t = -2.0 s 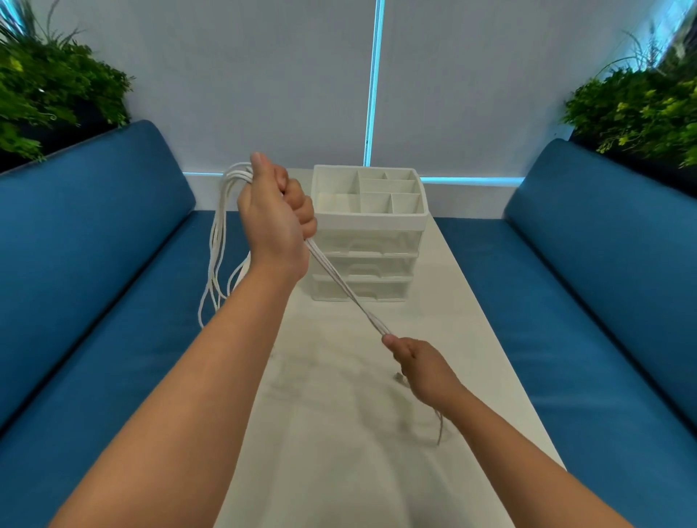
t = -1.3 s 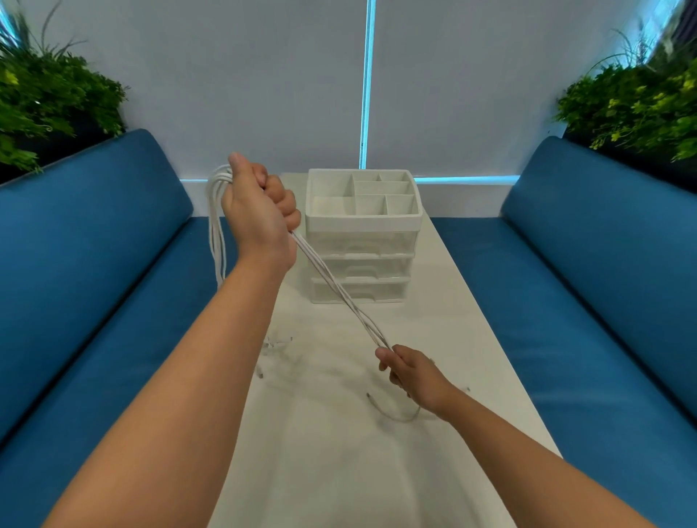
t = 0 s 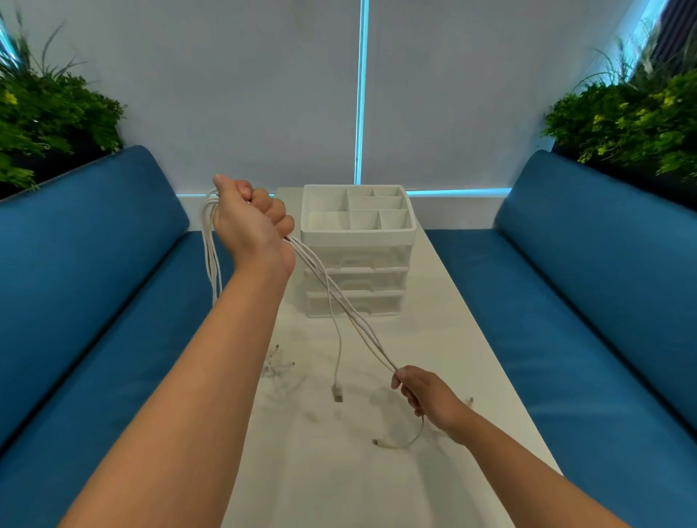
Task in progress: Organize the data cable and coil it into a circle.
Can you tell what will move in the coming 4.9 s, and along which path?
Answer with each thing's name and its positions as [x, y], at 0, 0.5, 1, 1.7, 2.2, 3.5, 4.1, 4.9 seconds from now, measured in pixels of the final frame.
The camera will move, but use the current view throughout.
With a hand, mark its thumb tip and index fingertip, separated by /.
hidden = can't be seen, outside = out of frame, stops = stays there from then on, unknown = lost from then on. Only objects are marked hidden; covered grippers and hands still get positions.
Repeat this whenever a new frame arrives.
bundle of white data cables: [296, 245] [287, 229] [294, 226] [283, 219] [279, 214] [273, 199] [319, 249] [337, 244]
left hand: [224, 179]/[251, 199] [204, 160]/[235, 181] [213, 162]/[241, 181] [205, 172]/[225, 182] [200, 167]/[219, 177] [181, 146]/[202, 158] [279, 211]/[305, 229] [361, 261]/[367, 281]
right hand: [400, 371]/[395, 392] [402, 379]/[388, 375] [399, 374]/[400, 400] [401, 376]/[410, 408] [413, 390]/[406, 407] [409, 396]/[398, 385] [333, 208]/[315, 227] [359, 257]/[352, 258]

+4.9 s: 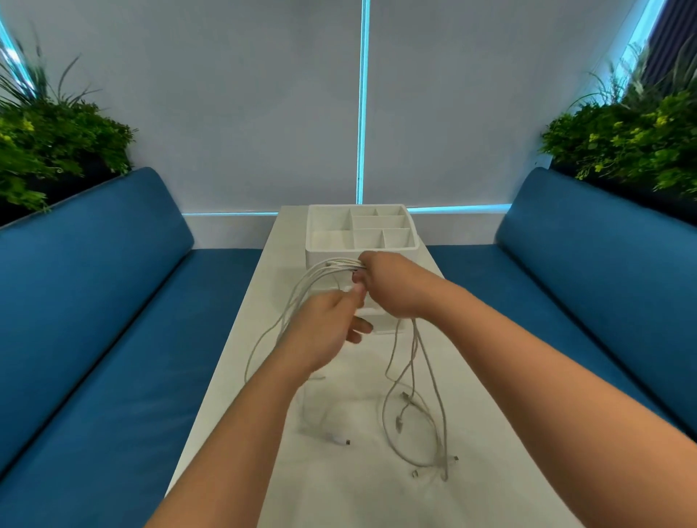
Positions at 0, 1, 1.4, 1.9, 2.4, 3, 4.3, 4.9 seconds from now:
bundle of white data cables: [343, 265] [362, 289] [333, 298] [324, 239] [317, 309] [325, 303] [314, 428] [310, 436]
left hand: [367, 281]/[373, 301] [352, 292]/[352, 299] [367, 315]/[340, 321] [366, 244]/[343, 262] [358, 188]/[342, 224] [309, 120]/[295, 160] [266, 313]/[269, 344] [241, 321]/[244, 351]
right hand: [365, 278]/[358, 278] [342, 295]/[351, 298] [350, 301]/[350, 319] [358, 252]/[365, 285] [334, 256]/[311, 267] [305, 342]/[326, 357] [267, 345]/[273, 345] [325, 368]/[336, 395]

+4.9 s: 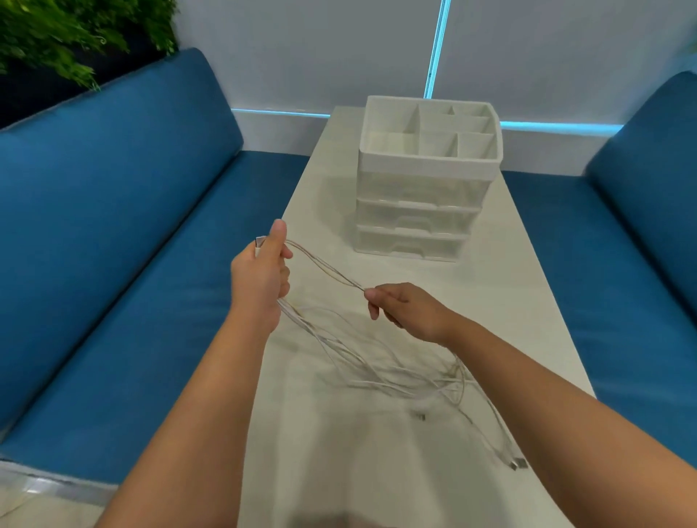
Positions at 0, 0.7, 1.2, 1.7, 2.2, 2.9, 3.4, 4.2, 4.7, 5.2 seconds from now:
bundle of white data cables: [343, 351] [342, 354] [340, 353] [335, 339] [332, 329] [326, 327] [326, 331] [325, 328] [324, 326] [325, 314]
left hand: [279, 222]/[281, 256] [257, 221]/[267, 254] [260, 225]/[266, 254] [244, 209]/[255, 240] [240, 203]/[251, 236] [230, 200]/[245, 230] [241, 210]/[254, 238] [233, 208]/[250, 235] [225, 201]/[243, 229] [220, 187]/[242, 210]
right hand: [367, 287]/[375, 316] [397, 313]/[408, 338] [425, 318]/[434, 346] [442, 315]/[432, 322] [445, 345]/[428, 338] [470, 302]/[473, 322] [490, 341]/[481, 339] [486, 318]/[488, 336] [460, 345]/[458, 357] [467, 359]/[453, 369]

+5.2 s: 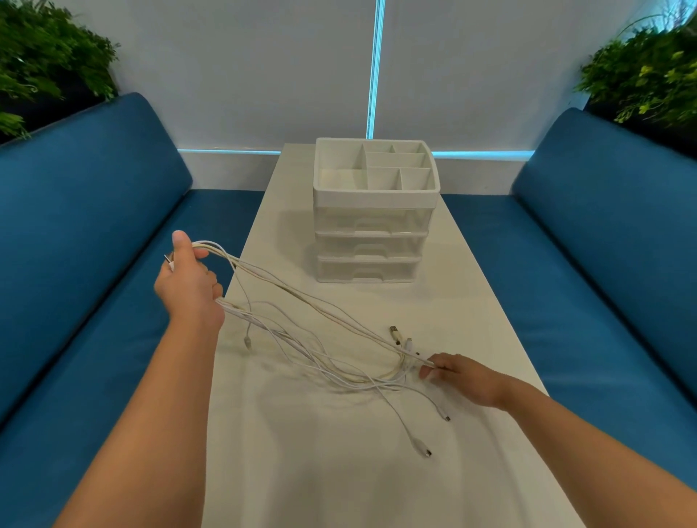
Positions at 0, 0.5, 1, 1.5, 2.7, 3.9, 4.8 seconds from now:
bundle of white data cables: [296, 347] [301, 341] [303, 329] [346, 312] [347, 259] [382, 217] [408, 268]
left hand: [180, 233]/[204, 254] [190, 220]/[211, 243] [218, 195]/[236, 225] [275, 113]/[344, 178] [342, 129]/[379, 201] [357, 199]/[341, 241] [385, 230]/[359, 266]
right hand: [434, 372]/[423, 384] [452, 366]/[415, 354] [447, 375]/[420, 354] [317, 154]/[323, 142] [373, 133]/[379, 150] [409, 182]/[433, 206] [429, 250]/[438, 271]

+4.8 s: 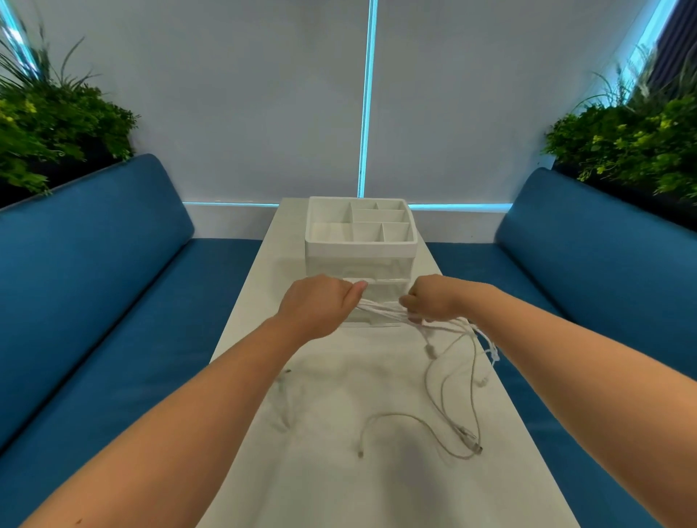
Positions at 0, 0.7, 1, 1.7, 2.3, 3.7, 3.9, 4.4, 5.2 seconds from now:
bundle of white data cables: [387, 311] [376, 285] [373, 286] [363, 277] [365, 270] [345, 224] [340, 210] [310, 258] [299, 286]
left hand: [365, 278]/[341, 310] [350, 267]/[327, 300] [354, 261]/[331, 295] [340, 254]/[320, 289] [367, 240]/[357, 285] [312, 211]/[313, 235] [288, 183]/[317, 199] [267, 176]/[292, 178] [311, 234]/[329, 240]
right hand: [405, 295]/[415, 314] [398, 259]/[405, 280] [385, 261]/[393, 282] [382, 253]/[393, 282] [363, 245]/[377, 282] [349, 235]/[374, 257] [345, 231]/[361, 252] [319, 283]/[330, 273] [295, 294]/[307, 278]

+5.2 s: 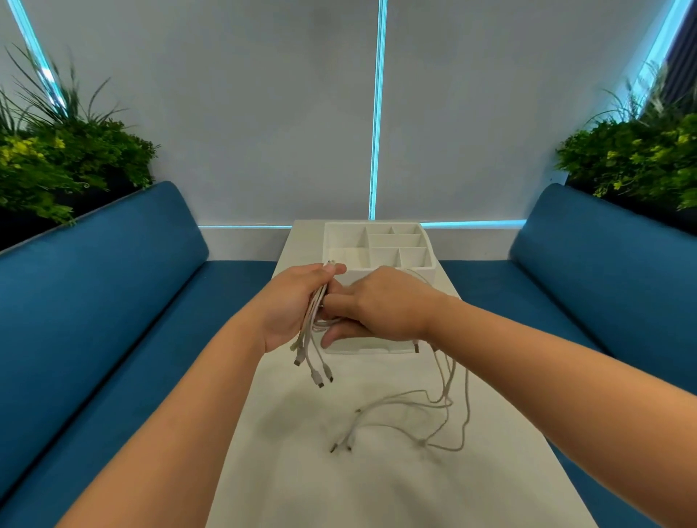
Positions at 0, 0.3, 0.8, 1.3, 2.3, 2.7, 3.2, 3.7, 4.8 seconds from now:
bundle of white data cables: [321, 321] [339, 326] [346, 350] [343, 358] [352, 363] [350, 368] [348, 368] [348, 368] [359, 357]
left hand: [333, 267]/[350, 271] [356, 309]/[369, 324] [350, 307]/[338, 346] [331, 311]/[317, 345] [346, 311]/[320, 340] [346, 319]/[317, 346] [343, 324]/[315, 348] [347, 324]/[314, 344] [357, 305]/[365, 321]
right hand: [320, 332]/[330, 312] [328, 305]/[353, 294] [348, 322]/[350, 326] [355, 324]/[351, 324] [365, 332]/[363, 338] [366, 340]/[363, 341] [364, 338]/[366, 345] [361, 342]/[365, 349] [352, 333]/[356, 335]

